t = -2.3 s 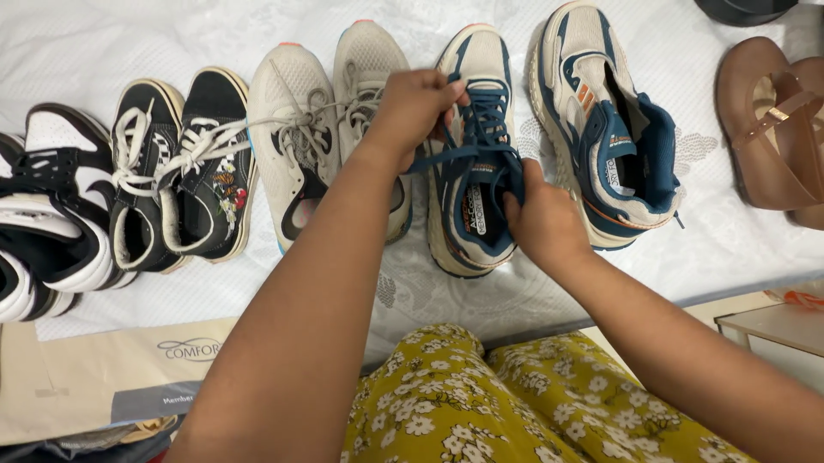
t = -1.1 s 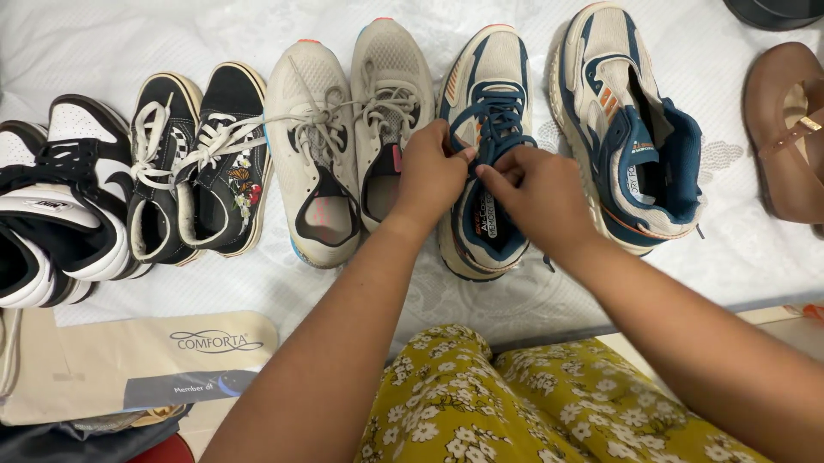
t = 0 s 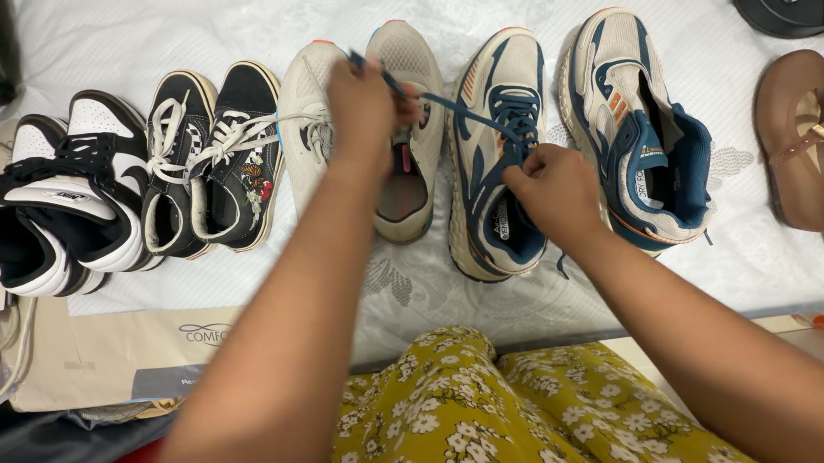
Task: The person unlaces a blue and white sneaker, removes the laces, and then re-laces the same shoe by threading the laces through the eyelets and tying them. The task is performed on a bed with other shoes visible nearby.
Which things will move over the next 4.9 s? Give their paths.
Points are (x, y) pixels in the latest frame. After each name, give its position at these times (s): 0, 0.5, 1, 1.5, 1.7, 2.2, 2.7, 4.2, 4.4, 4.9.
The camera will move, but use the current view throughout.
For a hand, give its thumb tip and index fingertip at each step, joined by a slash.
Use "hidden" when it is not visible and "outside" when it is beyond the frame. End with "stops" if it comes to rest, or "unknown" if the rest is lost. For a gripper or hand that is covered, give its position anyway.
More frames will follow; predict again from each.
blue shoelace: (476, 116) (474, 106) (476, 99) (477, 99) (479, 98) (503, 124) (505, 126) (512, 119) stops
left hand: (382, 59)/(384, 70) (515, 157)/(520, 120) (517, 150)/(522, 151) (532, 135)/(539, 125) (540, 133)/(552, 116) (547, 210)/(538, 211) (526, 179)/(515, 159) (554, 181)/(526, 168) (554, 161)/(530, 130) (545, 163)/(531, 144)
right hand: (508, 171)/(523, 180) (527, 175)/(539, 162) (526, 190)/(542, 179) (531, 188)/(540, 183) (533, 184)/(546, 176) (540, 153)/(539, 157) (546, 146)/(544, 154) (561, 123)/(561, 131) (568, 112)/(546, 114) (579, 117)/(555, 89)

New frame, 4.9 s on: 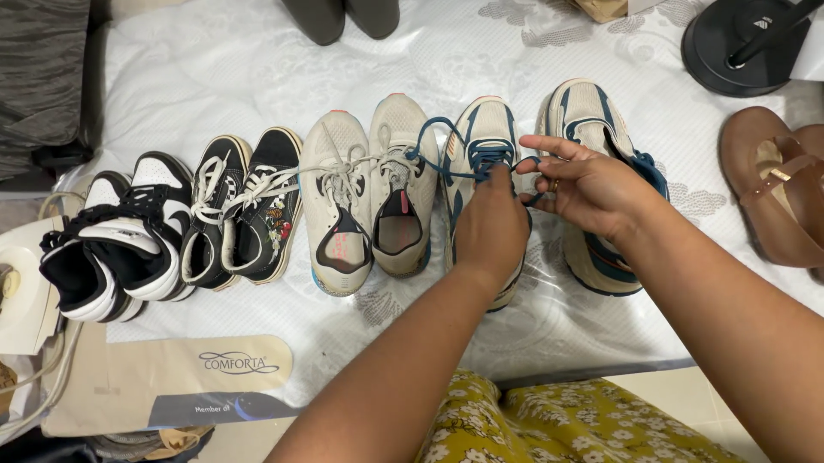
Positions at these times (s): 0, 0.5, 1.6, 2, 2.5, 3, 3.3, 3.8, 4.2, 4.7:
blue shoelace: (489, 162) (492, 163) (499, 164) (496, 163) (496, 159) (488, 165) (488, 165) (493, 161) (474, 173) (493, 160)
left hand: (517, 202)/(505, 187) (512, 236)/(493, 253) (522, 217)/(510, 219) (519, 215)/(509, 216) (498, 195)/(482, 185) (459, 202)/(452, 197) (462, 210)/(454, 189) (504, 207)/(498, 193) (419, 142)/(425, 161) (498, 202)/(499, 186)
right hand: (541, 164)/(521, 143) (544, 157)/(527, 142) (556, 159)/(556, 170) (553, 167)/(551, 174) (556, 165)/(590, 127) (523, 215)/(526, 197) (530, 221)/(531, 198) (517, 223)/(524, 189) (521, 223)/(521, 188) (519, 222)/(517, 183)

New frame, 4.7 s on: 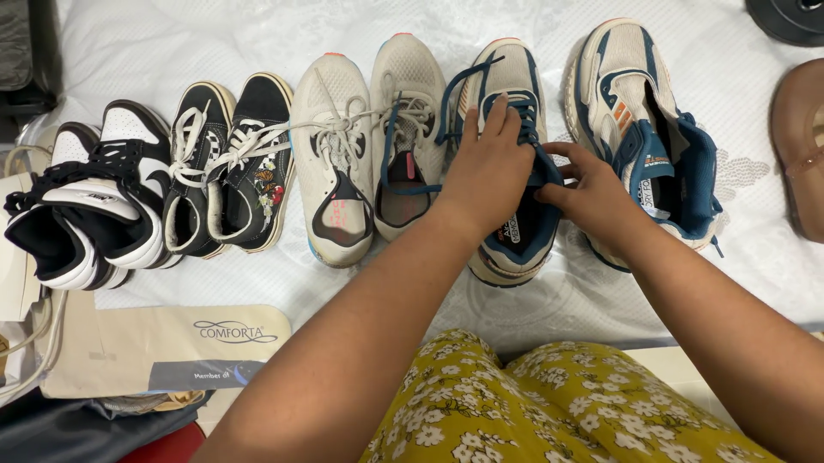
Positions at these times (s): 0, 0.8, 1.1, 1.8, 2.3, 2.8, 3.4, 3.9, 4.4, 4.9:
blue and white sneaker: (507, 162) (504, 161) (508, 162) (510, 163) (514, 161) (512, 163) (513, 161) (513, 162) (515, 161) (557, 117)
blue shoelace: (515, 122) (512, 130) (514, 128) (521, 126) (530, 127) (529, 126) (539, 125) (547, 122) (534, 122) (572, 72)
left hand: (518, 173)/(520, 154) (497, 167)/(481, 167) (475, 163)/(463, 165) (490, 173)/(487, 168) (490, 168)/(483, 166) (489, 167)/(483, 168) (492, 170)/(487, 169) (491, 171)/(485, 168) (498, 172)/(489, 156) (519, 159)/(507, 183)
right hand: (541, 196)/(539, 150) (537, 156)/(547, 143) (551, 151)/(551, 145) (551, 119)/(555, 131) (583, 109)/(563, 95) (565, 162)/(559, 147) (591, 153)/(580, 126) (630, 120)/(630, 117) (562, 159)/(558, 145) (706, 61)/(707, 64)

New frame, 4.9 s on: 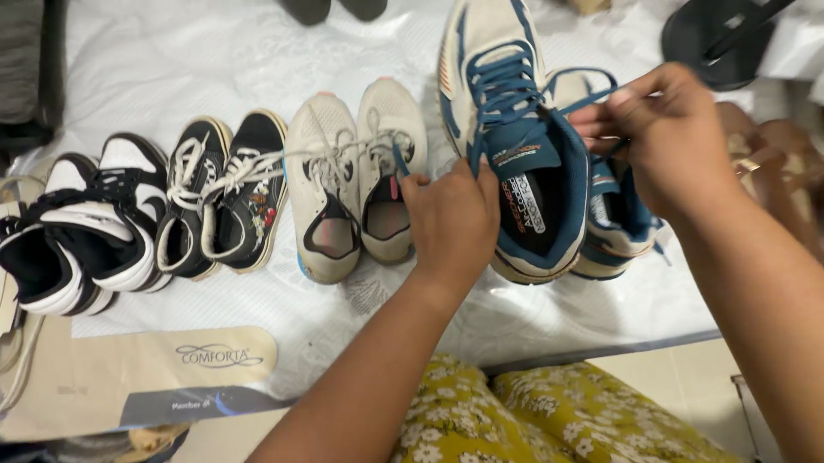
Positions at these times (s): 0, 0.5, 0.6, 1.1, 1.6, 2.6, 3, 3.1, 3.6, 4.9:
blue and white sneaker: (515, 134) (559, 44) outside hidden hidden hidden hidden hidden hidden hidden
blue shoelace: (521, 96) outside outside outside hidden hidden hidden hidden hidden hidden
left hand: (487, 167)/(479, 190) (485, 151)/(469, 143) (557, 142)/(528, 123) unknown
right hand: (622, 94)/(624, 97) (726, 120)/outside (669, 191)/outside outside unknown

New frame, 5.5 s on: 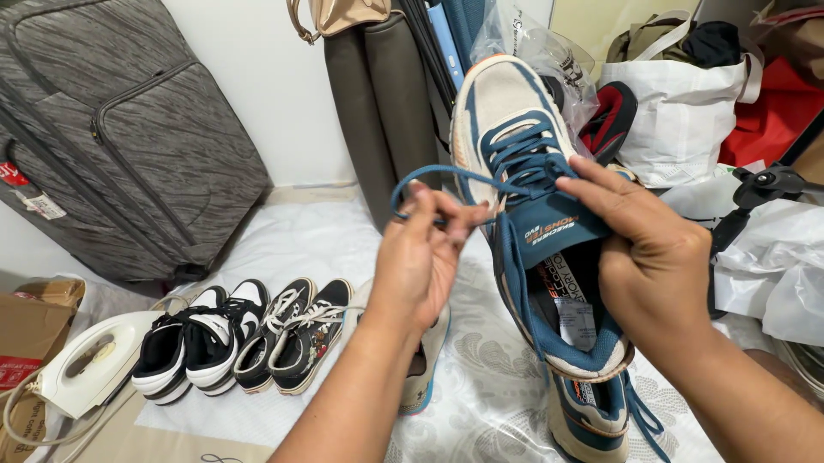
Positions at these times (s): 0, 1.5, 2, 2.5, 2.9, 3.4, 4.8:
blue and white sneaker: (541, 212) (567, 194) (553, 189) (505, 164) (501, 164) (508, 170) (510, 174)
blue shoelace: (496, 177) (546, 157) (546, 157) (507, 142) (516, 153) (512, 154) (511, 160)
left hand: (417, 180)/(453, 197) (476, 224)/(433, 169) (504, 225)/(502, 233) (471, 209)/(457, 191) (471, 213)/(456, 195) (483, 217)/(463, 197) (480, 215)/(458, 194)
right hand: (618, 234)/(566, 182) (656, 217)/(612, 174) (646, 210)/(615, 169) (583, 200)/(586, 150) (579, 152)/(573, 138) (522, 189)/(519, 166) (536, 192)/(539, 180)

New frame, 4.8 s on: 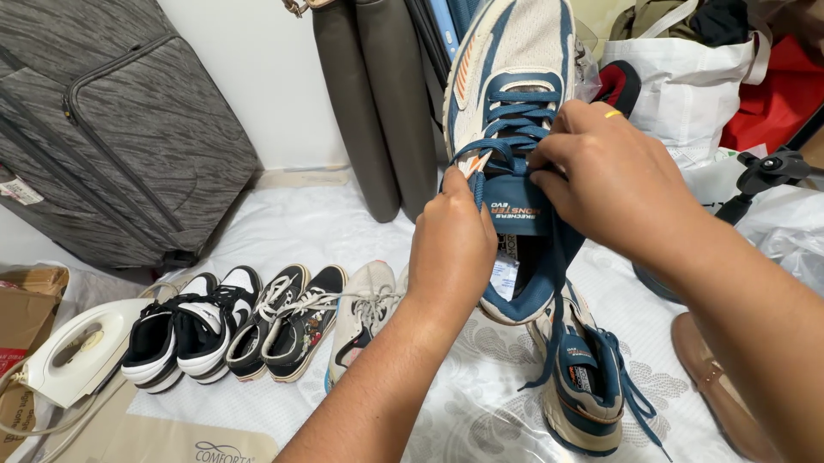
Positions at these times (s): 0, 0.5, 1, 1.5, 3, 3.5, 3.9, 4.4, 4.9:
blue and white sneaker: (512, 159) (496, 170) (491, 172) (475, 183) (513, 193) (539, 199) (540, 208) (544, 195) (541, 201)
blue shoelace: (515, 144) (502, 155) (502, 157) (547, 153) (510, 185) (537, 173) (538, 179) (545, 166) (537, 178)
left hand: (480, 204)/(456, 180) (460, 212)/(442, 193) (456, 218)/(440, 202) (440, 223)/(429, 215) (461, 246)/(450, 210) (512, 210)/(496, 181) (507, 203)/(501, 203) (525, 193)/(511, 193) (513, 191)/(492, 185)
right hand: (540, 179)/(544, 166) (561, 185)/(575, 181) (545, 138)/(558, 128) (766, 88)/(758, 99) (553, 136)/(523, 143) (586, 128)/(541, 137) (578, 136)/(537, 151) (590, 126)/(553, 136) (574, 143)/(559, 145)

